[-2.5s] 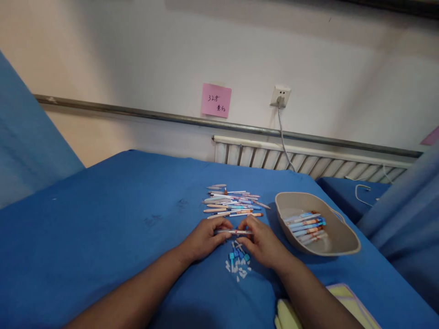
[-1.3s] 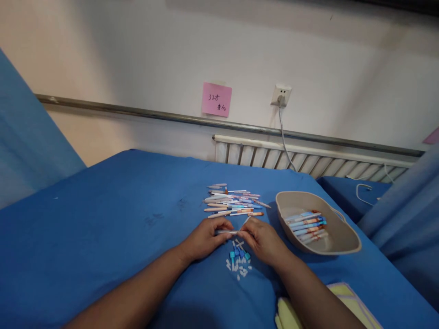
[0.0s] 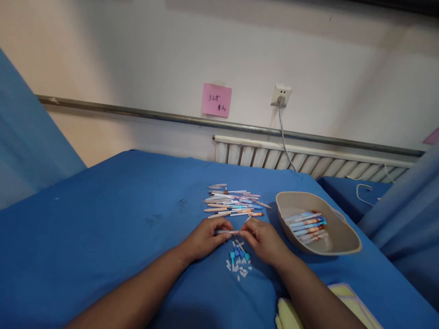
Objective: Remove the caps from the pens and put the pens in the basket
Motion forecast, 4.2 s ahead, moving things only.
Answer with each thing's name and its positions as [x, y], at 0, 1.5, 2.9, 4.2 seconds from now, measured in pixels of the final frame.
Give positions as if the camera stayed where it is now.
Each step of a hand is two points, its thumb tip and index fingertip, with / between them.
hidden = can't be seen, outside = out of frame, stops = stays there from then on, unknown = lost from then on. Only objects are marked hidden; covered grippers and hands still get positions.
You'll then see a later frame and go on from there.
white and pale pink pen: [232, 232] [234, 231] [239, 223] [242, 223]
right hand: [241, 233]/[242, 237] [242, 232]/[243, 236] [246, 219]/[241, 219] [236, 222]/[240, 228]

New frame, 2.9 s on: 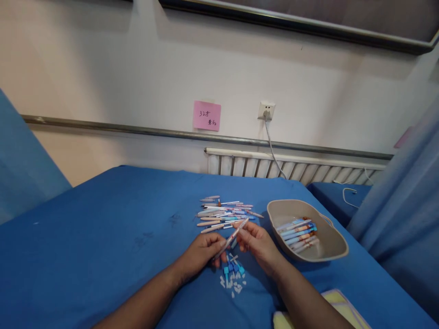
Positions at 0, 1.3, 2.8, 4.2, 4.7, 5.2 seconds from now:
left hand: [229, 241]/[228, 253] [231, 247]/[231, 254] [288, 215]/[285, 211] [221, 252]/[226, 247] [216, 241]/[224, 237] [215, 249]/[222, 245]
right hand: [239, 231]/[236, 232] [230, 235]/[234, 242] unknown

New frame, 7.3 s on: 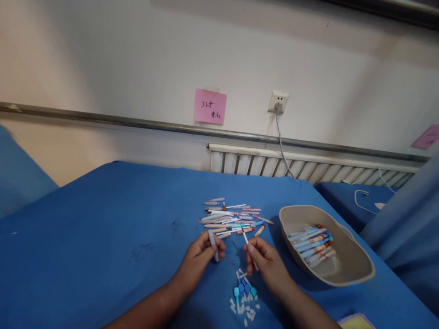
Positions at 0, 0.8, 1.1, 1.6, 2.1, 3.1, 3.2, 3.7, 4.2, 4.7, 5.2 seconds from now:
white pen refill with dark tip: [249, 247] [244, 248] [245, 249] [247, 251] [247, 251] [245, 253] [244, 254] [244, 254] [244, 256] [248, 249] [248, 249]
left hand: [220, 247]/[223, 248] [224, 248]/[221, 255] [223, 246]/[221, 253] [223, 245]/[227, 245] [222, 242]/[222, 252] [223, 244]/[223, 256] [224, 244]/[223, 256] [226, 249]/[227, 249] [228, 253]/[230, 248] [224, 243]/[228, 248] [225, 246]/[231, 245]
right hand: [247, 246]/[245, 255] [247, 248]/[249, 257] [247, 248]/[248, 257] [247, 250]/[247, 257] [246, 250]/[247, 258] [245, 252]/[245, 260] [244, 253]/[243, 260] [243, 255]/[243, 262] [242, 255]/[243, 263] [247, 248]/[249, 256] [248, 248]/[249, 256]

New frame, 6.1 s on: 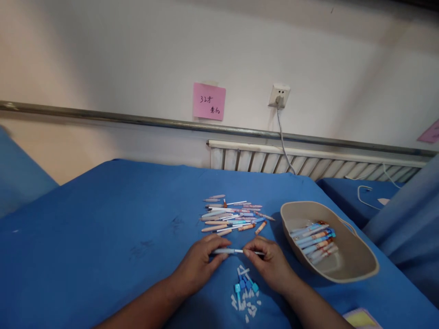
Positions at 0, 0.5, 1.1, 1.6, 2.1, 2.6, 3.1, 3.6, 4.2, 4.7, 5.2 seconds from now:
light blue pen barrel: [222, 251] [232, 268] [226, 260] [225, 248] [222, 244] [213, 234] [219, 246] [217, 240] [216, 236] [217, 242] [216, 251]
white pen refill with dark tip: [246, 252] [246, 254] [245, 257] [242, 252] [242, 248] [253, 233] [254, 234] [254, 233] [253, 235] [254, 235] [256, 232]
left hand: [227, 255]/[233, 247] [238, 276]/[240, 269] [231, 267]/[234, 263] [229, 254]/[225, 247] [224, 246]/[221, 243] [216, 233]/[213, 231] [221, 251]/[229, 228] [219, 244]/[220, 225] [217, 237]/[217, 232] [217, 247]/[227, 229] [217, 254]/[219, 250]
right hand: [247, 251]/[244, 255] [247, 258]/[240, 241] [240, 254]/[240, 261] [244, 249]/[242, 258] [247, 246]/[247, 258] [263, 230]/[263, 237] [263, 230]/[263, 235] [263, 230]/[263, 234] [263, 229]/[262, 236] [263, 229]/[263, 236] [265, 226]/[264, 233]

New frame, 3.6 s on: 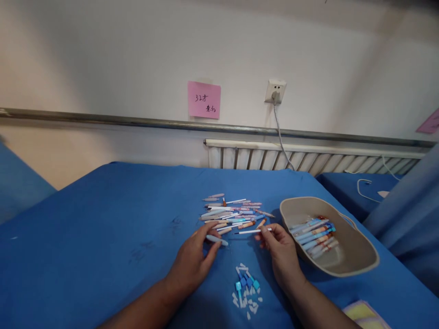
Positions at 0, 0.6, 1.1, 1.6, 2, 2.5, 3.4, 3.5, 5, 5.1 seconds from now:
light blue pen barrel: [216, 239] [214, 235] [216, 241] [215, 251] [221, 250] [214, 245] [214, 245] [214, 245] [215, 240] [215, 240]
white pen refill with dark tip: [253, 231] [252, 233] [253, 233] [255, 230] [251, 233] [251, 233] [248, 236] stops
left hand: [218, 243]/[219, 224] [215, 236]/[216, 231] [216, 247]/[226, 228] [217, 253]/[218, 250] [229, 260]/[224, 250] [222, 245]/[221, 250] [224, 245]/[222, 251] [224, 245]/[222, 251] [220, 243]/[224, 239] [221, 244]/[225, 240]
right hand: [262, 227]/[262, 232] [261, 227]/[261, 233] [261, 227]/[262, 234] [263, 224]/[264, 230] [259, 226]/[259, 233] [259, 227]/[260, 234] [256, 229]/[256, 236] [255, 230]/[255, 237] [255, 233]/[252, 244] [254, 233]/[251, 245]

